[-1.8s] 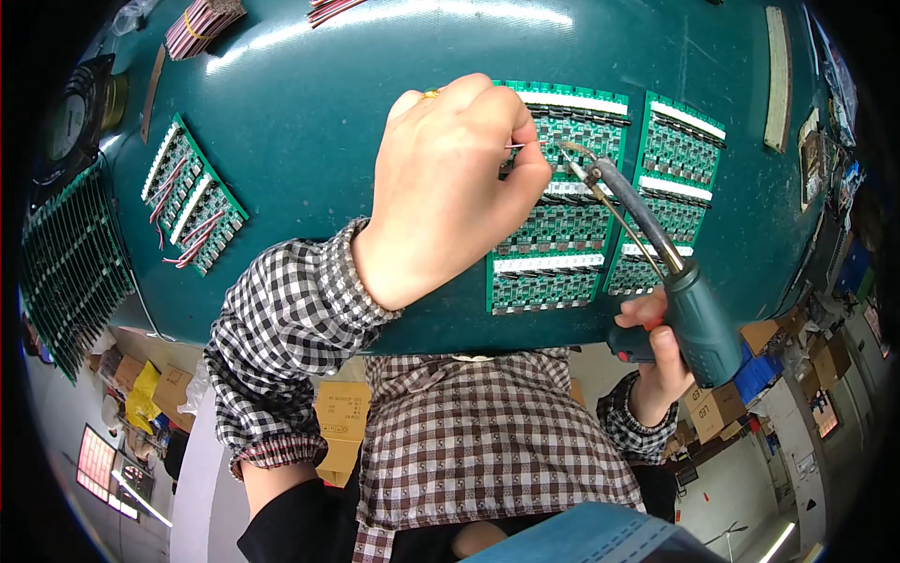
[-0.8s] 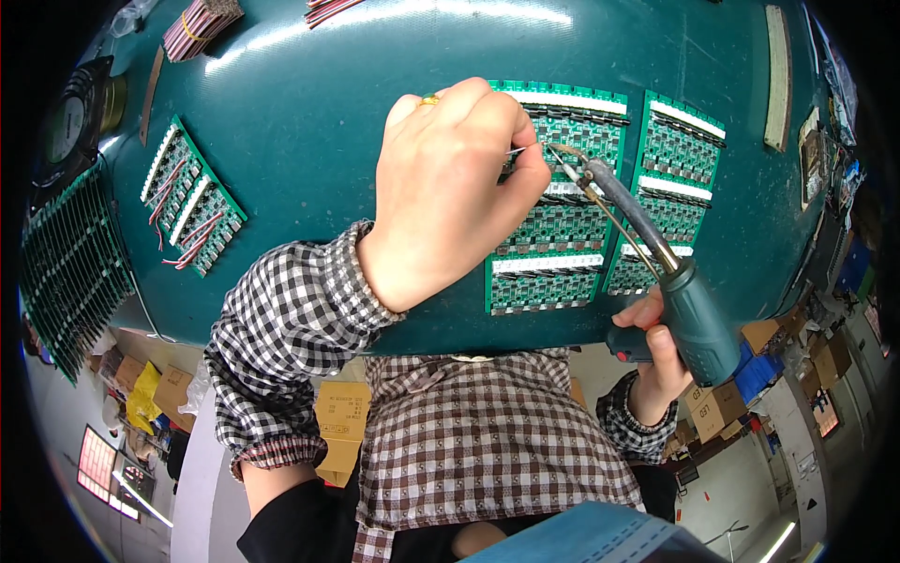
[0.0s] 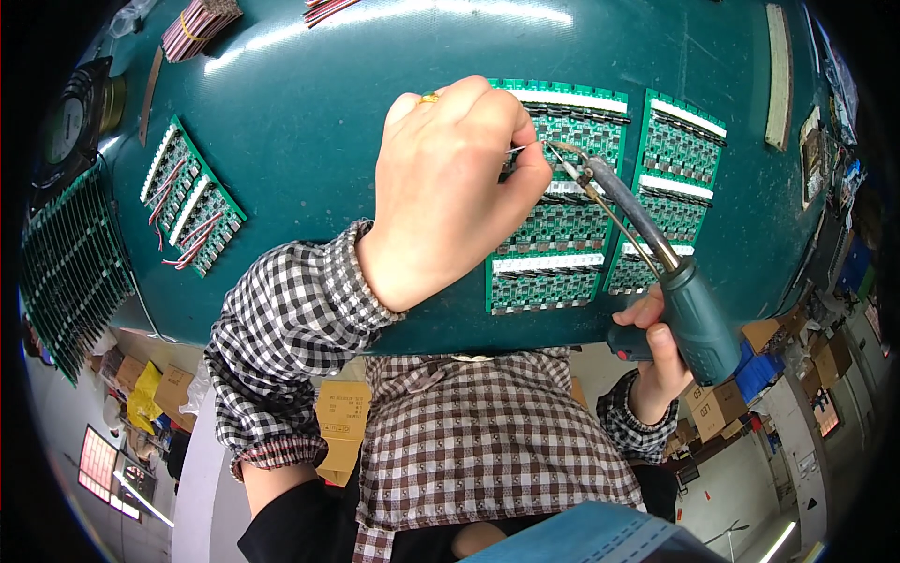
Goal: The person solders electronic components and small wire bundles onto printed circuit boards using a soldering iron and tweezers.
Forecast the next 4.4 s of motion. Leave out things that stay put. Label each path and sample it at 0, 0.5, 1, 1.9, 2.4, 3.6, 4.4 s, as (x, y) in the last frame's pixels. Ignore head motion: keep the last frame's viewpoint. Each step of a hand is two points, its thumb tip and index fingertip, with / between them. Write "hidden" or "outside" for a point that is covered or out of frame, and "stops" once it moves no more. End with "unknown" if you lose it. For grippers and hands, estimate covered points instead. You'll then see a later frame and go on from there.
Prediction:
green soldering gun: (681, 286) (679, 285) (688, 290) (730, 274) (726, 280) (725, 288) (697, 294)
short red, white and black wire: (515, 151) hidden hidden (454, 134) (454, 134) hidden hidden
short red, white and black wire: hidden hidden hidden hidden (340, 34) (517, 158) (520, 158)
right hand: (651, 331)/(658, 275) (648, 332)/(658, 275) (656, 335)/(664, 276) (717, 317)/(700, 278) (710, 322)/(693, 280) (711, 332)/(694, 279) (673, 339)/(671, 282)

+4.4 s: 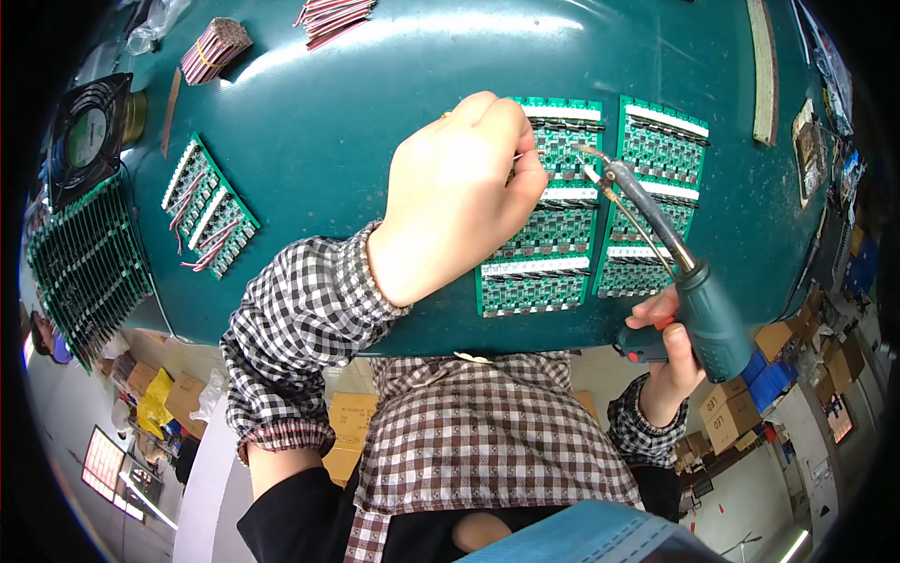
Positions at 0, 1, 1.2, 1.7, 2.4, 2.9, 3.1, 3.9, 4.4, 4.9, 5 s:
green soldering gun: (696, 286) (673, 287) stops
right hand: (673, 330)/(672, 275) (640, 329)/(649, 279) (635, 327)/(643, 299) (634, 329)/(642, 302) (634, 329)/(642, 305) (632, 327)/(639, 304) (638, 325)/(652, 275) (642, 331)/(641, 305) stops

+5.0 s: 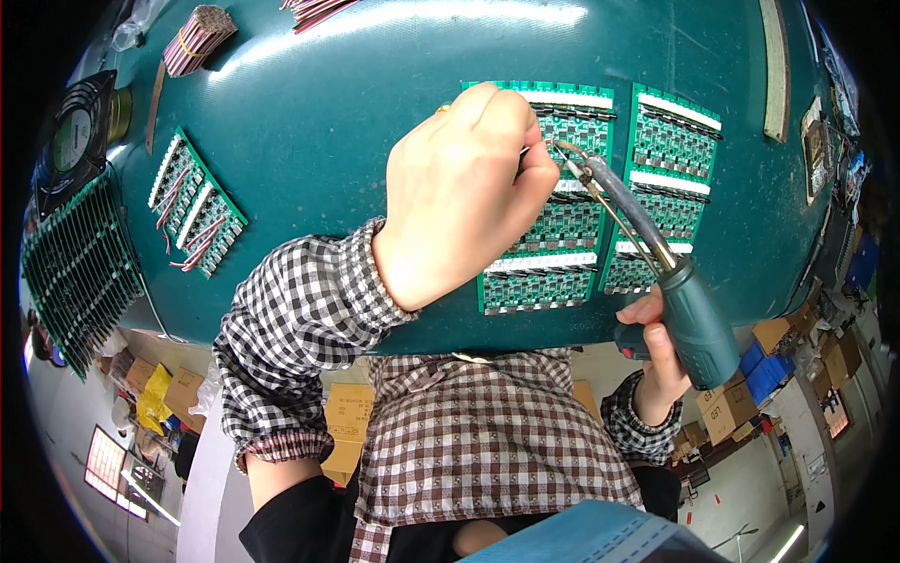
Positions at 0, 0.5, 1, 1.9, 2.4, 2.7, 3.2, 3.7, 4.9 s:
green soldering gun: (679, 284) (687, 289) (682, 285) (682, 285) (681, 285) (686, 288) (697, 284) (712, 284) (708, 283)
short red, white and black wire: (525, 152) (525, 151) (521, 150) (520, 149) (521, 149) (522, 150) (519, 149) (501, 131) hidden
left hand: (527, 145)/(520, 142) (527, 143)/(521, 142) (527, 145)/(520, 142) (526, 143)/(519, 141) (527, 143)/(520, 139) (529, 143)/(522, 141) (525, 145)/(521, 136) (324, 26)/(308, 19) (492, 162)/(522, 147)
right hand: (644, 328)/(646, 306) (652, 333)/(651, 305) (652, 329)/(647, 309) (647, 329)/(650, 298) (645, 326)/(645, 305) (651, 331)/(659, 285) (668, 326)/(674, 274) (688, 327)/(682, 279) (679, 327)/(681, 273)

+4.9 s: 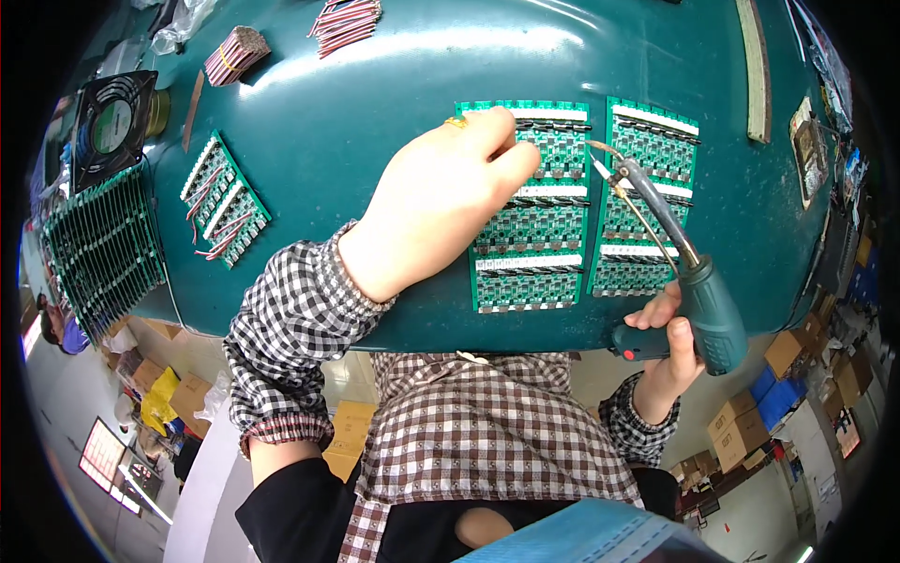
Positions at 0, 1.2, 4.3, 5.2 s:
green soldering gun: (699, 281) (704, 283) (679, 284) (677, 284)
short red, white and black wire: (515, 138) (537, 155) (550, 152) (552, 152)
left hand: (496, 172)/(520, 158) (530, 154)/(534, 147) (539, 152)/(538, 147) (540, 152)/(538, 149)
right hand: (671, 323)/(673, 275) (680, 321)/(670, 291) (643, 325)/(650, 303) (645, 323)/(646, 304)

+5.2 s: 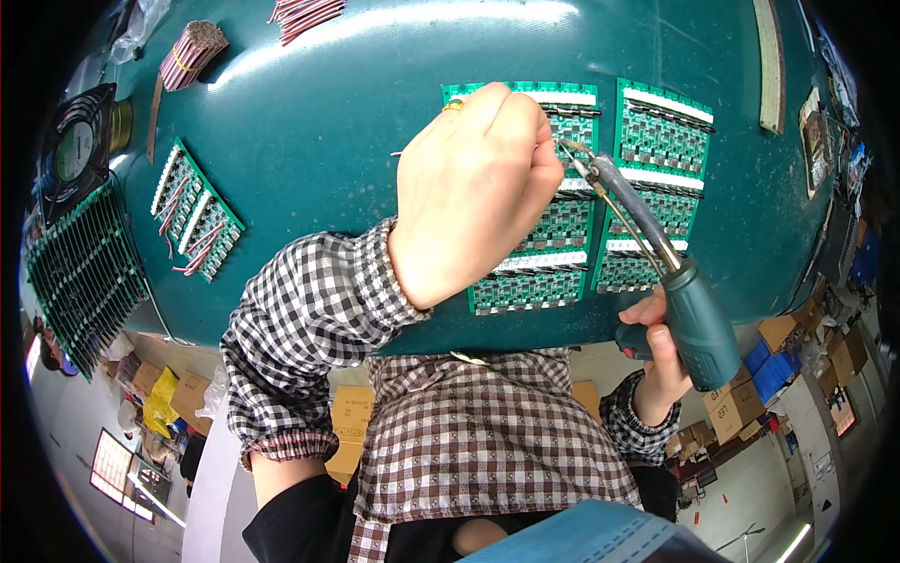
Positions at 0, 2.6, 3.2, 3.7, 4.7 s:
green soldering gun: (682, 287) (681, 285) (735, 262) (764, 175) (764, 161)
short red, white and black wire: (546, 142) (547, 141) (539, 142) (531, 132) (515, 113)
left hand: (531, 142)/(529, 140) (532, 138)/(530, 138) (538, 141)/(535, 138) (478, 171)/(459, 160) (481, 159)/(461, 144)
right hand: (647, 330)/(648, 306) (647, 326)/(649, 301) (728, 300)/(701, 260) (766, 242)/(740, 211) (760, 229)/(738, 209)

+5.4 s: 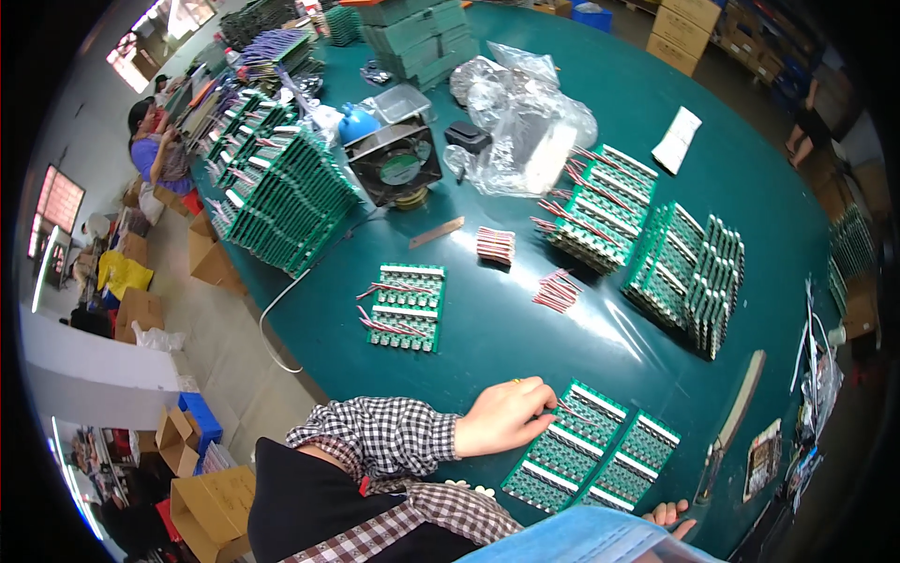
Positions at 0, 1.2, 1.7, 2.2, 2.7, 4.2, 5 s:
green soldering gun: (706, 486) (710, 478) (699, 497) (693, 502) (694, 504) (656, 527) (637, 528)
short red, white and black wire: hidden hidden hidden hidden (560, 277) (598, 429) (597, 427)
left hand: (551, 418)/(548, 406) (556, 416)/(554, 404) (552, 422)/(551, 411) (549, 298)/(549, 289) (551, 293)/(550, 288) (594, 425)/(599, 424) (592, 423)/(597, 422)
right hand: (697, 522)/(681, 506) (693, 520)/(680, 506) (695, 519)/(682, 507) (689, 520)/(677, 505) (689, 516)/(678, 503) (639, 550)/(642, 519) (615, 545)/(618, 524)

